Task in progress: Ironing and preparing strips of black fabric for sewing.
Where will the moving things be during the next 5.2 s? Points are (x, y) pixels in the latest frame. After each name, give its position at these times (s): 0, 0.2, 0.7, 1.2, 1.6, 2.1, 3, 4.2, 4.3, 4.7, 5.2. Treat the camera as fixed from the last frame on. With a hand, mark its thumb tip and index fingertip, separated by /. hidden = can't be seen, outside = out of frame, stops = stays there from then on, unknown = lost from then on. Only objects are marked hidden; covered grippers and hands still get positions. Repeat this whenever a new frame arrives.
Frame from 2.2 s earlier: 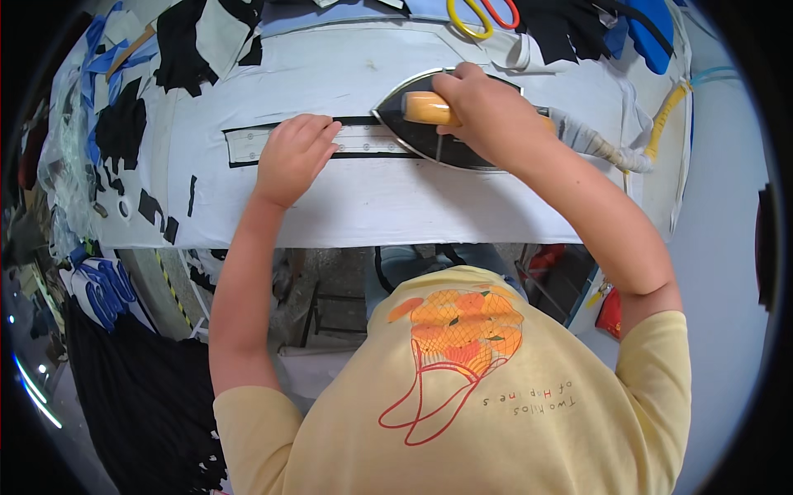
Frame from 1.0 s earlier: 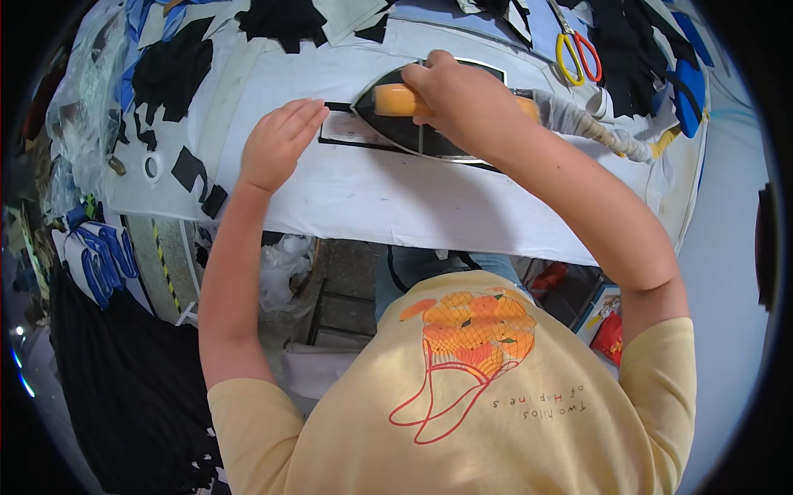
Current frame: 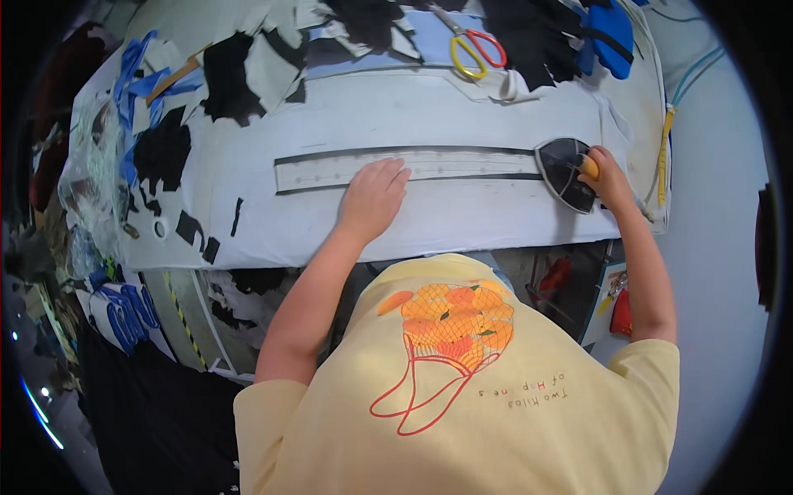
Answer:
steam iron with wooden handle: (570, 172) (601, 181) (616, 174) stops
long black fabric strip: (415, 178) (415, 178) (415, 178) (415, 178) (381, 152) (402, 161) (409, 156) (402, 166) (404, 168) (414, 174) (407, 177)
long white paper template strip: (415, 163) (415, 163) (415, 163) (415, 163) (415, 163) (411, 174) (171, 213) (213, 106) stops
left hand: (398, 191)/(403, 172) (415, 177)/(417, 156) (407, 154)/(402, 147) (471, 164)/(478, 158) (490, 158)/(488, 149) (513, 169)/(513, 167) (92, 282)/(97, 271) (455, 192)/(463, 184) (449, 186)/(457, 178) (455, 176)/(454, 168) (432, 173)/(437, 163)
right hand: (585, 176)/(590, 155) (612, 176)/(620, 164) (561, 179)/(564, 168) (548, 164)/(552, 153) (547, 161)/(553, 157) (558, 176)/(551, 160) (563, 187)/(555, 159) (521, 176)/(523, 163) (522, 175)/(523, 164) (515, 177)/(519, 169) (520, 167)/(524, 164)

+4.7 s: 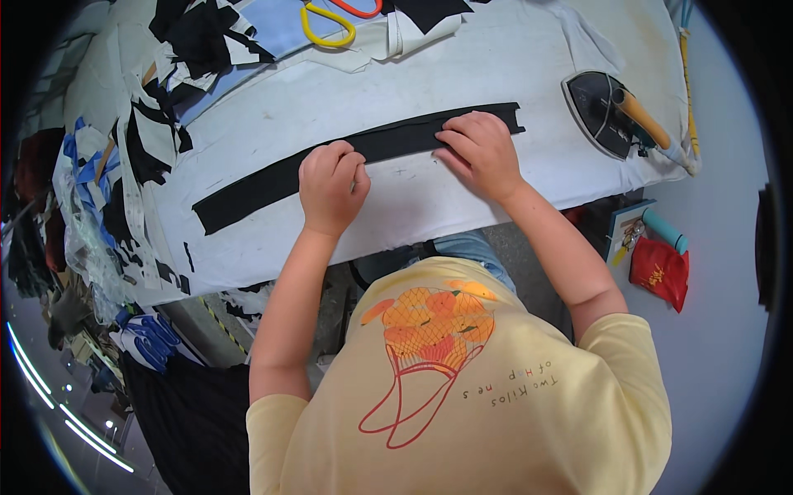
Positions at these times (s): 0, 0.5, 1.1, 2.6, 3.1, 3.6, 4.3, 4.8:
long black fabric strip: (365, 146) (355, 150) (356, 147) (345, 152) (354, 152) (359, 149) (366, 146) (369, 146)
left hand: (365, 166)/(358, 159) (337, 170)/(338, 159) (336, 149)/(329, 150) (417, 157)/(430, 131) (416, 150)/(438, 126) (421, 142)/(457, 115) (424, 137)/(471, 113) (428, 141)/(473, 116)
right hand: (446, 147)/(447, 136) (445, 134)/(450, 130) (443, 120)/(452, 120) (454, 117)/(466, 116) (496, 114)/(506, 112) (497, 115)/(507, 113) (513, 117)/(521, 116) (511, 141)/(502, 123)

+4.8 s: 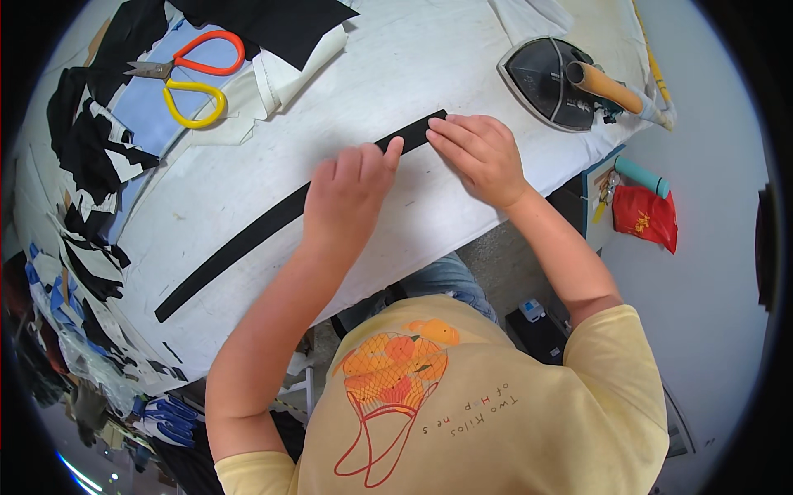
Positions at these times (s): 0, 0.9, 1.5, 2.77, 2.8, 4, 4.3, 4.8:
steam iron with wooden handle: (555, 83) (559, 84) (491, 114) (397, 161) (384, 165) (307, 215) (280, 236) (280, 237)
long black fabric strip: (292, 207) (291, 204) (291, 204) (269, 222) (269, 223) (252, 233) (242, 242) (243, 240)
left hand: (353, 180)/(397, 137) (373, 166)/(416, 134) (369, 183)/(389, 153) (238, 236)/(228, 244) (240, 236)/(229, 244) (215, 257)/(200, 265) (212, 259)/(197, 267) (195, 271)/(189, 279)
right hand: (449, 150)/(433, 134) (571, 89)/(585, 74) (523, 131)/(512, 114) (442, 170)/(434, 159) (429, 175)/(422, 164) (356, 229)/(329, 213) (320, 256)/(293, 238) (322, 257)/(297, 238)

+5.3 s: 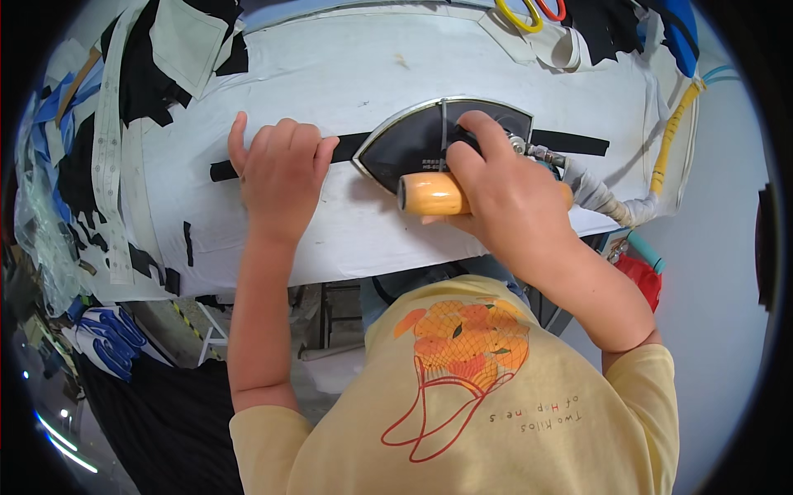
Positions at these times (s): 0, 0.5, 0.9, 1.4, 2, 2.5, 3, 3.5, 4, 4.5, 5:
steam iron with wooden handle: (446, 155) (435, 153) (407, 153) (400, 156) (348, 163) (344, 163) (312, 169) (269, 173) (414, 177) (623, 178) (638, 172)
long black fabric strip: (349, 146) (324, 150) (303, 155) (283, 159) (249, 166) (238, 170) (223, 174) (437, 156) (437, 156) (467, 150) (547, 172)
left hand: (326, 139)/(309, 145) (293, 148)/(278, 151) (292, 152)/(274, 154) (260, 152)/(245, 158) (255, 164)/(236, 166) (234, 165)/(225, 171) (227, 162)/(221, 168) (175, 193)/(173, 187) (254, 197)/(229, 164) (279, 155)/(258, 133) (297, 244)/(286, 226)
right hand: (451, 208)/(464, 166) (446, 208)/(462, 167) (419, 209)/(428, 166) (409, 214)/(427, 168) (366, 215)/(366, 176) (357, 224)/(371, 175) (315, 233)/(334, 176) (267, 231)/(274, 181) (424, 203)/(446, 156) (640, 177)/(647, 171) (508, 188)/(486, 183)

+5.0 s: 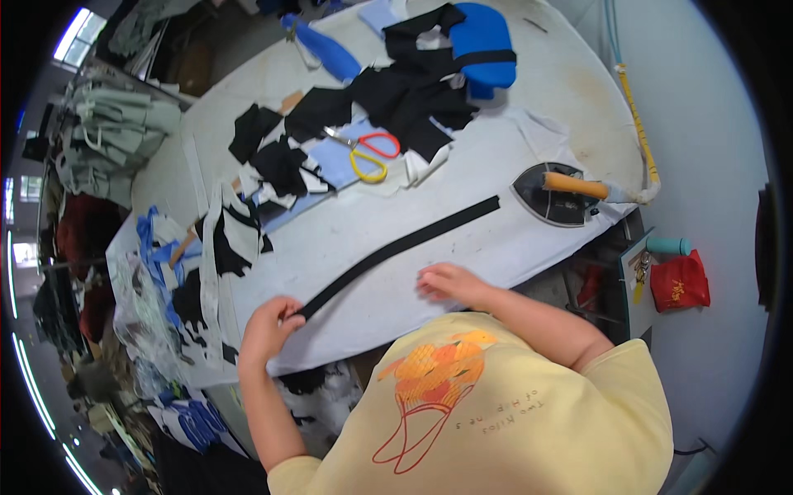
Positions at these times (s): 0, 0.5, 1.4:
long black fabric strip: (387, 251) (411, 178) (415, 64)
left hand: (299, 321)/(293, 313) (247, 277)/(246, 267) (371, 225)/(370, 216)
right hand: (428, 270)/(423, 274) (518, 102)/(493, 111) (435, 141)/(450, 145)

